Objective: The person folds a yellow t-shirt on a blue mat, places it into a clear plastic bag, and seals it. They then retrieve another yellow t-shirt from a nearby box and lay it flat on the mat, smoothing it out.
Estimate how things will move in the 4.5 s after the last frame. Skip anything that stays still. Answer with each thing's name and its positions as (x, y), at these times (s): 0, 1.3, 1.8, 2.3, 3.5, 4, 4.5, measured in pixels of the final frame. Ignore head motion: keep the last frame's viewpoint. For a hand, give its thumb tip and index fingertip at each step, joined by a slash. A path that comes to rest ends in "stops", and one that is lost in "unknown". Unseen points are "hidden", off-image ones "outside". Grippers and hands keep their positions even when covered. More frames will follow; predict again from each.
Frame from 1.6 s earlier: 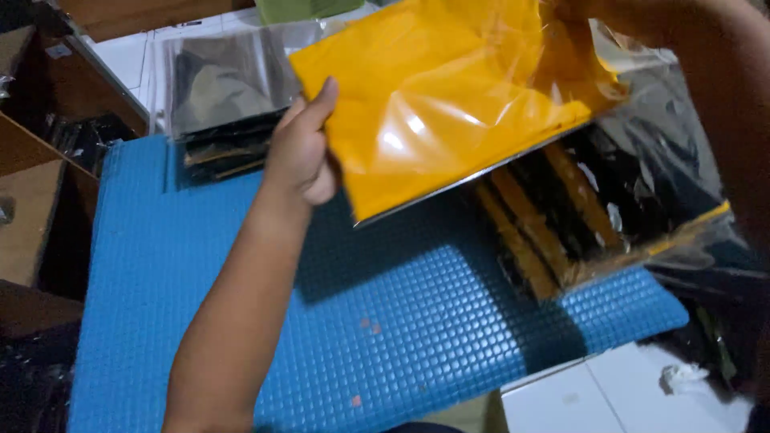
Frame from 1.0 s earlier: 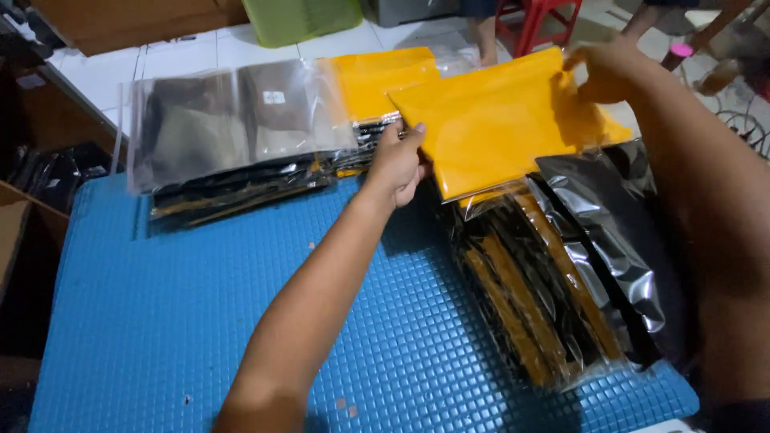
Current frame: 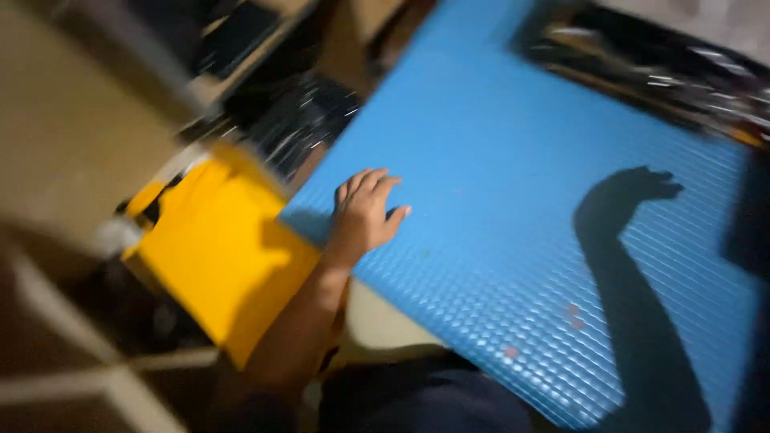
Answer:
loose yellow t-shirt: (223, 247) (191, 289) (158, 283) (350, 208) (463, 187) (461, 203) (538, 95)
left hand: (399, 212)/(394, 184) (255, 255)/(252, 262) (205, 328)/(200, 271) (345, 147)/(363, 105) (393, 130)/(388, 144) (386, 121)/(390, 86) (376, 19)/outside
right hand: (601, 201)/(624, 179) (341, 253)/(333, 213) (291, 353)/(271, 273) (343, 252)/(346, 182) (548, 141)/(583, 130) (496, 254)/(543, 219) (693, 106)/(713, 100)

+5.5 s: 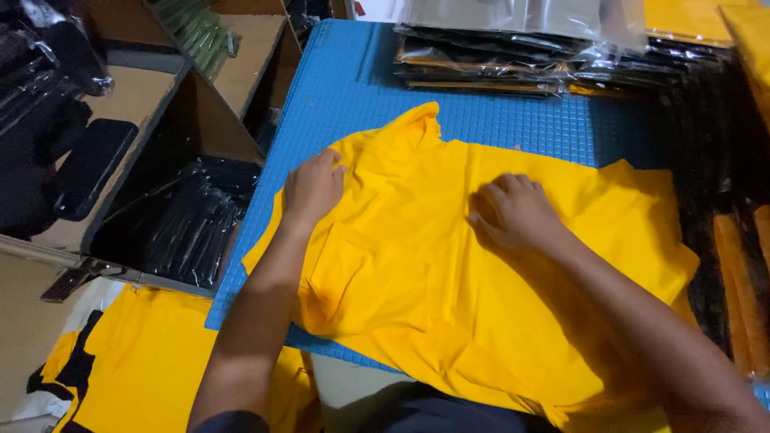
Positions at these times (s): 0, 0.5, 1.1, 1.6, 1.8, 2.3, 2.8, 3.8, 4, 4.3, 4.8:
loose yellow t-shirt: (475, 271) (456, 260) (447, 243) (446, 239) (451, 250) (452, 246) (447, 247) (436, 218) (440, 222) (444, 212) (456, 217)
left hand: (344, 171)/(340, 158) (359, 152)/(347, 144) (342, 140)/(349, 137) (338, 137)/(335, 129) (323, 137)/(314, 126) (326, 148)/(320, 142) (329, 148)/(303, 157) (337, 143)/(316, 117) (340, 143)/(317, 116) (348, 171)/(340, 163) (334, 239)/(324, 237)
right hand: (471, 221)/(474, 196) (396, 143)/(404, 114) (411, 138)/(408, 99) (403, 96)/(394, 79) (408, 128)/(406, 107) (414, 120)/(410, 97) (356, 148)/(367, 119) (345, 115)/(351, 89) (371, 145)/(370, 112) (487, 205)/(494, 179) (534, 389)/(533, 336)

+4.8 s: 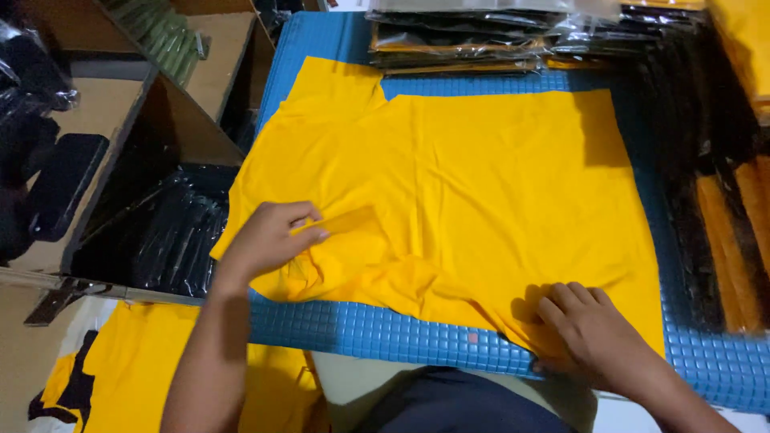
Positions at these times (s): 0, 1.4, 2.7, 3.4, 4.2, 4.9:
loose yellow t-shirt: (445, 204) (439, 240) (423, 213) (421, 217) (431, 222) (435, 230)
left hand: (325, 237)/(315, 236) (355, 138)/(339, 114) (348, 123)/(328, 100) (347, 131)/(323, 104) (350, 132)/(329, 107) (375, 149)/(357, 120)
right hand: (536, 368)/(532, 316) (516, 174)/(545, 131) (315, 80)/(321, 57) (325, 71)/(333, 49) (504, 136)/(510, 105) (535, 149)/(565, 108)

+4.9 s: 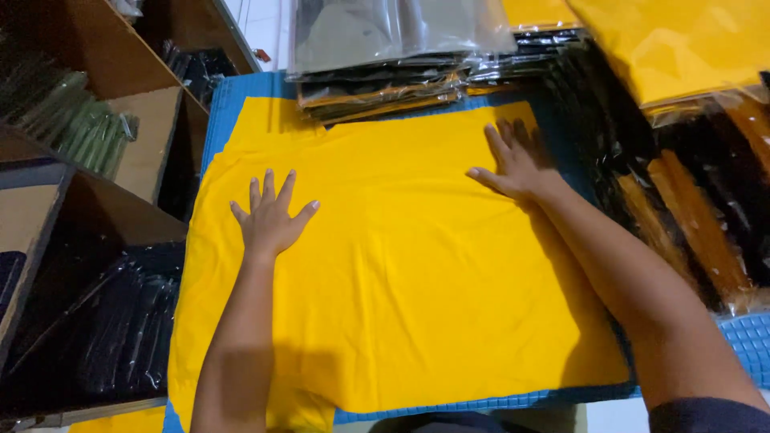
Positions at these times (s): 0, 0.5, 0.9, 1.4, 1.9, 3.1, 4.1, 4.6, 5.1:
loose yellow t-shirt: (391, 265) (382, 263) (384, 264) (397, 260) (403, 252) (383, 260) (386, 265) (388, 265) (391, 261)
left hand: (313, 199)/(292, 172) (352, 206)/(337, 173) (375, 185)/(365, 175) (463, 151)/(451, 126) (453, 149)/(440, 125) (265, 164)/(249, 152) (193, 195)/(186, 204) (195, 197)/(170, 207) (174, 208)/(164, 208)
right hand: (468, 169)/(489, 125) (448, 231)/(466, 171) (510, 158)/(520, 148) (504, 131)/(514, 117) (502, 124)/(512, 95) (537, 93)/(531, 78) (528, 136)/(519, 130) (534, 139)/(529, 129) (543, 131)/(535, 125)

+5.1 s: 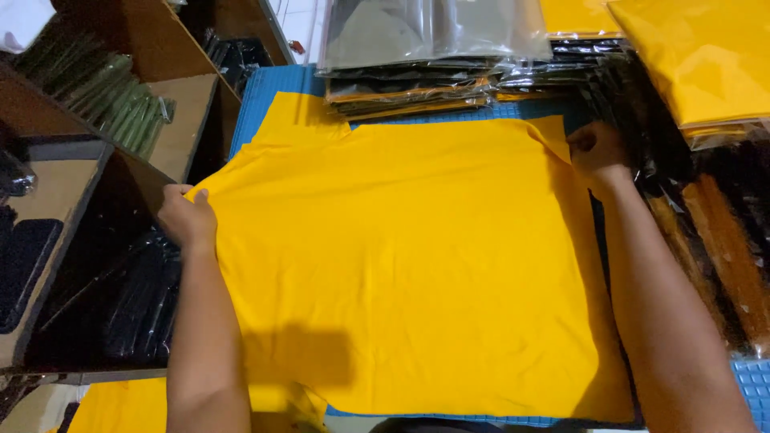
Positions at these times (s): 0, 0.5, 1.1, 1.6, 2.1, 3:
left hand: (199, 192)/(191, 192) (205, 191)/(191, 199) (209, 193)/(197, 199) (291, 162)/(279, 152) (356, 168)/(341, 143) (341, 219)/(324, 187)
right hand: (574, 147)/(567, 140) (560, 144)/(566, 149) (555, 130)/(545, 113) (472, 151)/(478, 116) (518, 140)/(541, 106) (483, 215)/(516, 172)

